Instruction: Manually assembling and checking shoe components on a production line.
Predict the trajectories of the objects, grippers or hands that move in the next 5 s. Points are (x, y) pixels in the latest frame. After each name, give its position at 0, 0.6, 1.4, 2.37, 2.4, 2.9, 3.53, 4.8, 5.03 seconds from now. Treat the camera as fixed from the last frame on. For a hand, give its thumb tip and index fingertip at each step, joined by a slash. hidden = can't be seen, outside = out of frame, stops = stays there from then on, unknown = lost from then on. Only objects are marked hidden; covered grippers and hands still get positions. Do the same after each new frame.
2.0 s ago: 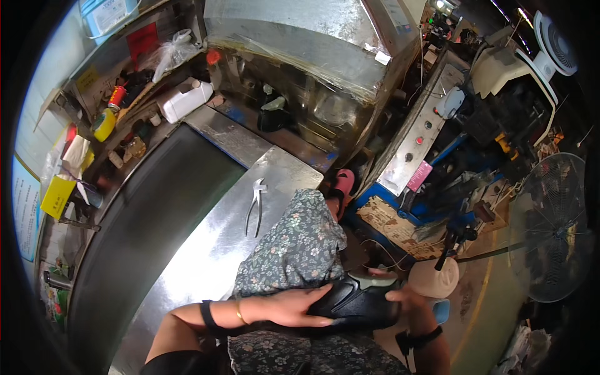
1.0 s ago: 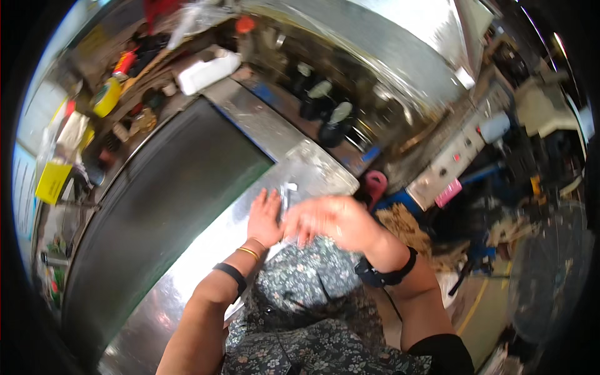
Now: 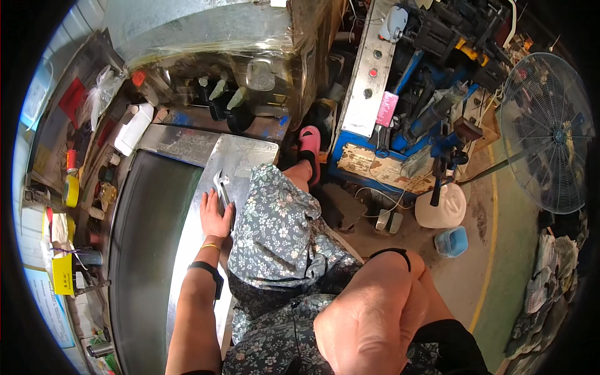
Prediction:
black shoe on a green last: hidden hidden (137, 348) (137, 348) (137, 348) (137, 348) (135, 351) (276, 291) (291, 292)
right hand: outside (288, 280)/(283, 277) (294, 262)/(286, 267) (304, 252)/(300, 258) (304, 255)/(299, 259) (309, 258)/(307, 264) (301, 246)/(301, 258) (275, 239)/(271, 218) (264, 253)/(259, 220)

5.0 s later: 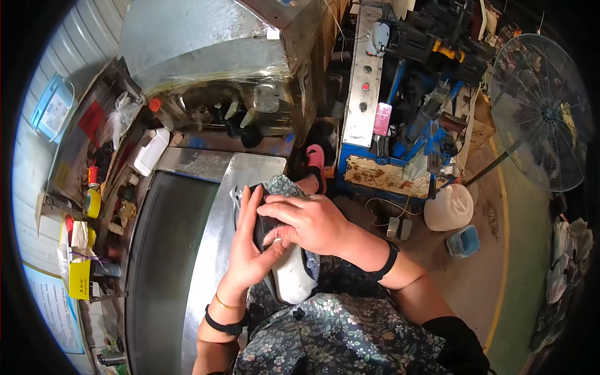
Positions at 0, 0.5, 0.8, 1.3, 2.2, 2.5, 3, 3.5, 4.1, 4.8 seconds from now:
black shoe on a green last: (286, 248) (294, 245) (295, 250) (287, 255) (265, 257) (273, 255) (280, 254) (277, 249) (262, 246) (283, 250)
left hand: (288, 243)/(258, 191) (289, 242)/(268, 203) (292, 227)/(283, 195) (282, 225)/(270, 203) (253, 226)/(244, 228) (262, 260)/(252, 245) (256, 253)/(264, 238) (284, 215)/(281, 200) (278, 236)/(268, 206) (320, 258)/(295, 208)
right hand: (270, 236)/(265, 209) (276, 237)/(273, 205) (315, 248)/(313, 241) (302, 241)/(295, 231) (278, 258)/(293, 222) (286, 253)/(295, 221) (302, 293)/(307, 236) (307, 191)/(283, 188) (281, 220)/(265, 212) (317, 231)/(298, 198)

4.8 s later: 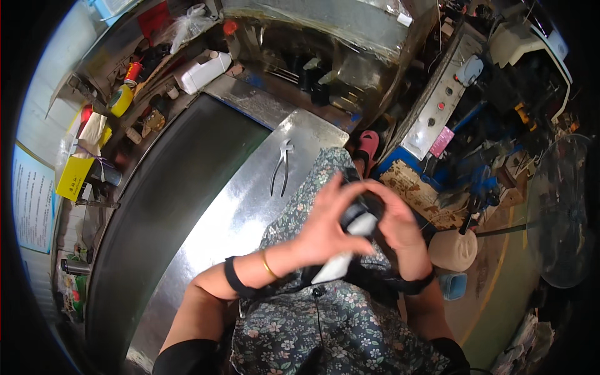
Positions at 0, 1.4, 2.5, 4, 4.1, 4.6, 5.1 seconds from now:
black shoe on a green last: (345, 230) (337, 107) (333, 105) stops
left hand: (370, 249)/(365, 191) (287, 188)/(286, 170) (280, 187)/(276, 184) (280, 184)/(275, 182) (283, 184)/(277, 182) (276, 185)/(276, 175) (276, 187)/(276, 177)
right hand: (382, 222)/(369, 182) (332, 121)/(347, 108) (312, 246)/(306, 221) stops

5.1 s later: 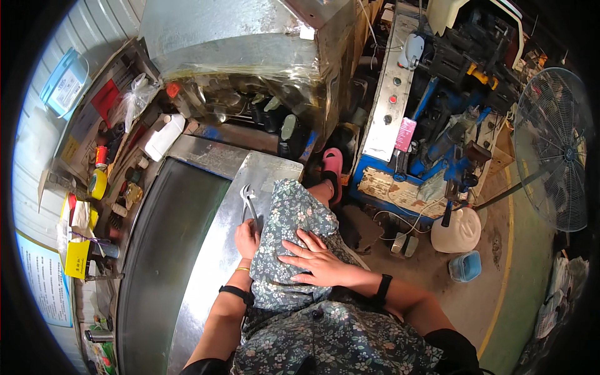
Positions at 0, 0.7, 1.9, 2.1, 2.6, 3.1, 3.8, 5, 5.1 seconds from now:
black shoe on a green last: hidden hidden hidden hidden hidden (139, 337) (148, 339) (286, 287) (286, 299)
left hand: (255, 230)/(252, 221) (251, 226)/(246, 219) (207, 291)/(206, 287) (208, 290)/(206, 285) (206, 290)/(200, 285) (197, 291)/(188, 283) (165, 342)/(164, 341) (271, 319)/(255, 275) (288, 289)/(260, 237)

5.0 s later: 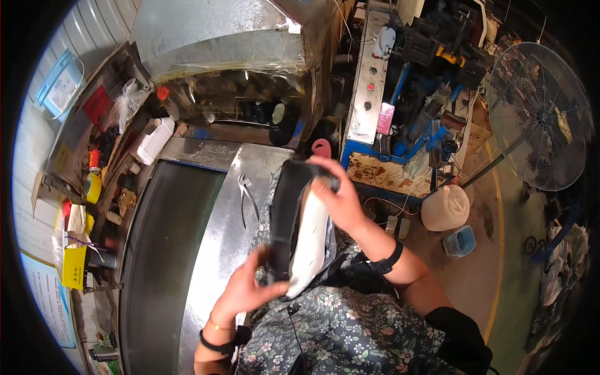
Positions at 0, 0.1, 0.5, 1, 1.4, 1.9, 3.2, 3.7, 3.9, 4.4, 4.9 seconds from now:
black shoe on a green last: (302, 227) (304, 235) (313, 225) (298, 226) (295, 226) (299, 237) (272, 239) (277, 229) (279, 234) (271, 245) (197, 219)
left hand: (282, 294)/(260, 252) (296, 256)/(264, 208) (303, 221)/(281, 180) (289, 207)/(269, 181) (295, 202)/(276, 179) (296, 209)/(278, 183) (243, 193)/(266, 186) (274, 218)/(267, 190) (289, 230)/(270, 186) (236, 200)/(251, 191) (178, 195)/(181, 174)
right hand: (307, 185)/(310, 164) (294, 212)/(296, 186) (291, 211)/(289, 183) (332, 201)/(313, 209) (312, 217)/(313, 198) (333, 238)/(325, 230) (301, 236)/(298, 205) (280, 202)/(266, 195) (286, 206)/(276, 188) (274, 255)/(260, 201) (308, 238)/(301, 232)

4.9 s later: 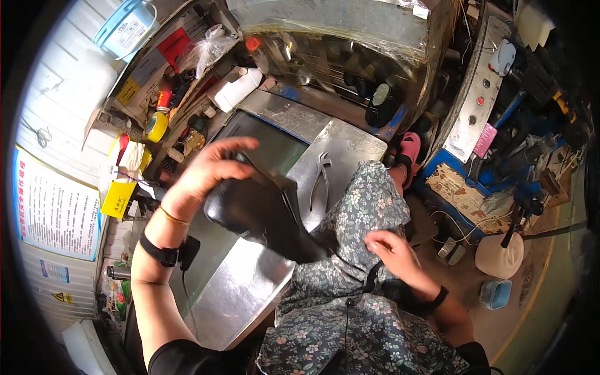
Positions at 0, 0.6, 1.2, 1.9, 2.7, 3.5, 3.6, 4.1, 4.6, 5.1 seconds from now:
black shoe on a green last: (262, 212) (302, 83) (307, 89) stops
left hand: (247, 170)/(256, 144) (295, 95)/(287, 86) (301, 198)/(298, 187) (312, 222)/(312, 204) (312, 219)/(310, 206) (313, 218)/(310, 205) (314, 218)/(312, 205) (318, 220)/(315, 207) (313, 218)/(311, 205) (311, 217)/(309, 204)
right hand: (371, 247)/(367, 238) (372, 251)/(367, 247) (369, 243)/(364, 240) (365, 248)/(361, 245) (369, 244)/(363, 253) (395, 225)/(380, 242) (396, 226)/(381, 242) (395, 226)/(380, 240) (390, 226)/(376, 240) (388, 228)/(375, 241)

